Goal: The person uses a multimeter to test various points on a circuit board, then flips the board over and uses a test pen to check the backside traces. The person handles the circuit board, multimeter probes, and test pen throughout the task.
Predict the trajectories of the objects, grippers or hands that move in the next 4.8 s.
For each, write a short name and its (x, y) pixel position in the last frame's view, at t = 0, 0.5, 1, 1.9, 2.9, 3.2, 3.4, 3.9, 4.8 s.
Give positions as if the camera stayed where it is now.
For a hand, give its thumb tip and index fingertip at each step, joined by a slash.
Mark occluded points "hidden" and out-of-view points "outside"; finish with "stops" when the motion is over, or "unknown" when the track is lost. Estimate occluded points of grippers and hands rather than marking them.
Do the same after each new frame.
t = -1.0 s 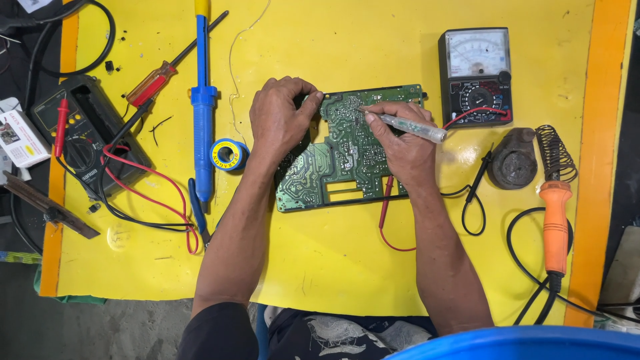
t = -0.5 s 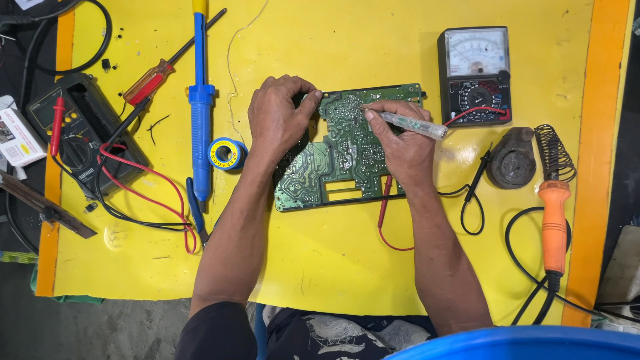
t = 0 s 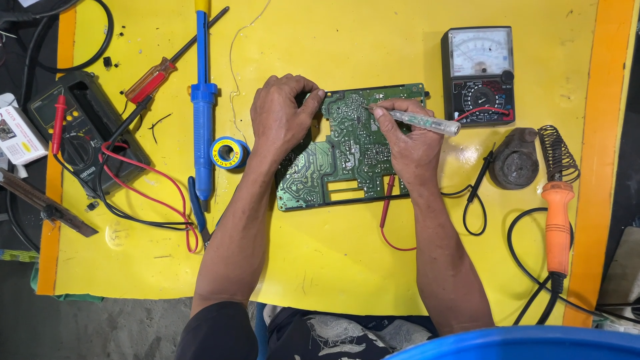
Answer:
clear test pen: (419, 120) (416, 122) (417, 122) (423, 121) (418, 124) (422, 124) (420, 124) (417, 125) (403, 135)
left hand: (318, 92)/(317, 96) (318, 92)/(317, 96) (319, 93)/(316, 96) (318, 93)/(316, 96) (318, 93)/(316, 96) (318, 92)/(317, 96) (318, 93)/(317, 96) (340, 114)/(327, 91) (335, 130)/(331, 84)
right hand: (377, 109)/(379, 109) (375, 111)/(376, 110) (375, 112)/(376, 111) (378, 113)/(380, 111) (377, 114)/(377, 112) (377, 115)/(377, 113) (377, 115)/(377, 113) (374, 118)/(375, 114) (360, 137)/(359, 129)

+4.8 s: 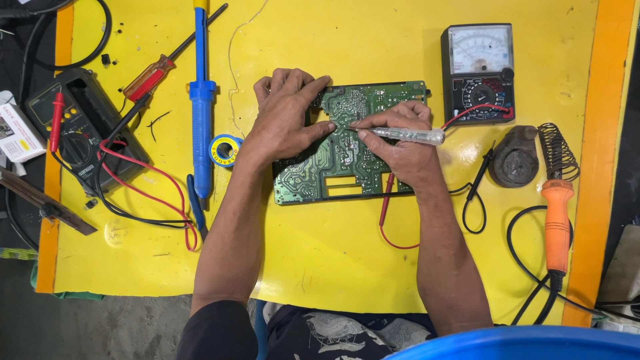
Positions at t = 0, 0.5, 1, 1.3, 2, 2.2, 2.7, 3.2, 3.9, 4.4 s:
clear test pen: (402, 133) (411, 130) (404, 130) (413, 126) (404, 129) (405, 127) (405, 123) (406, 124) (404, 125) (401, 127)
left hand: (334, 127)/(330, 82) (335, 126)/(330, 83) (308, 78)/(315, 71) (287, 94)/(302, 43) (294, 103)/(320, 70) (300, 99)/(318, 57) (304, 98)/(319, 71) (301, 99)/(321, 79) (303, 100)/(322, 85) (301, 100)/(320, 87)
right hand: (359, 134)/(358, 126) (369, 134)/(368, 133) (359, 137)/(363, 138) (367, 131)/(369, 130) (361, 141)/(368, 143) stops

